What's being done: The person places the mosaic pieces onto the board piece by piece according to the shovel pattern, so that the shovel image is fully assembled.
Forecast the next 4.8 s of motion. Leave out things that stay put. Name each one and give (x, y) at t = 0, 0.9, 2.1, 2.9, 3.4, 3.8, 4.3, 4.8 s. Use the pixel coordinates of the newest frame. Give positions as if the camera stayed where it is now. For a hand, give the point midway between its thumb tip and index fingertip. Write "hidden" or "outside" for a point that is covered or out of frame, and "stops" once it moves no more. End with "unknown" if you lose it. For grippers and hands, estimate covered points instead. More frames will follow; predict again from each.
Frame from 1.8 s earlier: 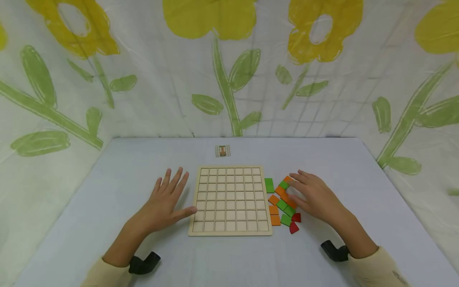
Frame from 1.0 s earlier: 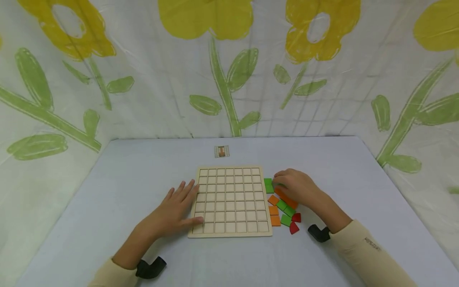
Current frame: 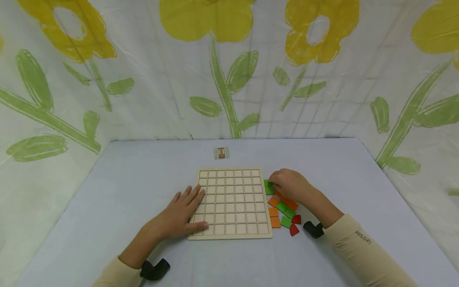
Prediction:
green square tile: (268, 184) (268, 182) (256, 178) (246, 178) (242, 177) (240, 176) (236, 175) (233, 174)
right hand: (269, 185) (268, 184) (255, 180) (245, 179) (242, 179) (240, 178) (236, 177) (234, 177)

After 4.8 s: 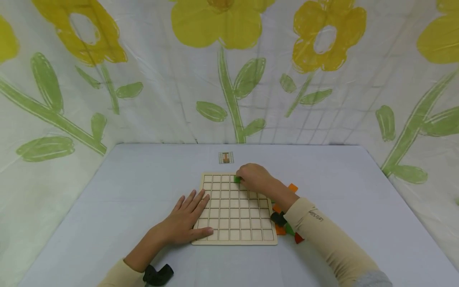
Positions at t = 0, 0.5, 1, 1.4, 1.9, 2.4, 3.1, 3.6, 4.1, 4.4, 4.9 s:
green square tile: (237, 179) (233, 179) (229, 179) (227, 179) stops
green square tile: (274, 200) (274, 200) (274, 200) (274, 200) (274, 200) (274, 200) (274, 200) (275, 199) (275, 199) (275, 196) (272, 190)
right hand: (239, 182) (234, 182) (230, 181) (230, 181) (228, 180) (224, 188) (277, 190) (272, 200) (272, 201) (273, 198) (268, 192)

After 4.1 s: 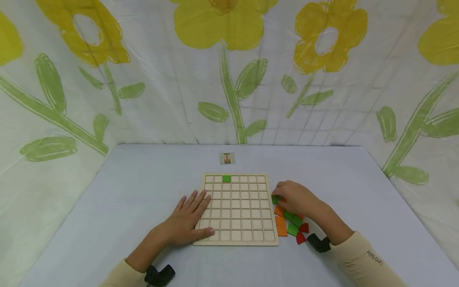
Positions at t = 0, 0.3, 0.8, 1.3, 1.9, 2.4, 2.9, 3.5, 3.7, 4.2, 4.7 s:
green square tile: (276, 199) (276, 196) (273, 190) (264, 187) (258, 184) (253, 181) (250, 179) (245, 179) (243, 178) (239, 178) (236, 179)
right hand: (273, 202) (274, 198) (269, 193) (261, 190) (254, 186) (249, 183) (246, 181) (241, 181) (240, 181) (236, 181) (233, 180)

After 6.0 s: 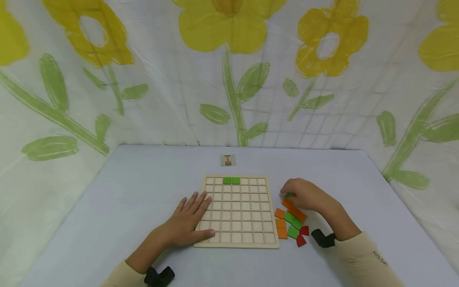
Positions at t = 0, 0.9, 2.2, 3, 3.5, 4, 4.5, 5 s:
green square tile: (290, 195) (292, 198) hidden (268, 187) (262, 186) (256, 186) (253, 183) (250, 182)

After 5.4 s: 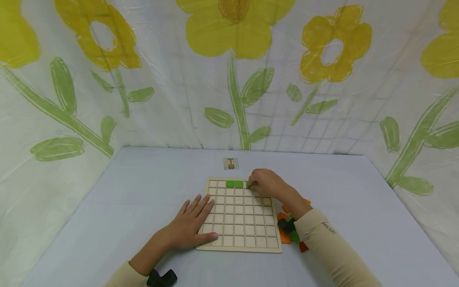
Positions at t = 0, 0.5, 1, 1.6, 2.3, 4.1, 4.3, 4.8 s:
right hand: (247, 189) (244, 187) (254, 201) (287, 223) (286, 226) (294, 215) (294, 214) (290, 210)

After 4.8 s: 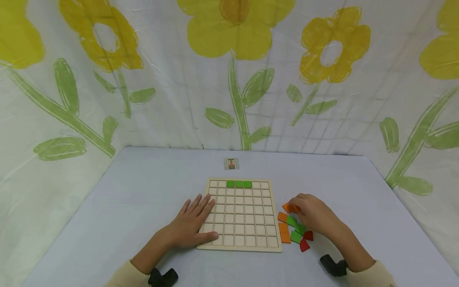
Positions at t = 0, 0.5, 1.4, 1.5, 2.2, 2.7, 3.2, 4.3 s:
orange square tile: (294, 209) (288, 207) (278, 199) (276, 198) (268, 196) (260, 193) (254, 191) (239, 193)
right hand: (290, 210) (285, 207) (272, 201) (271, 201) (264, 197) (256, 194) (250, 194) (237, 195)

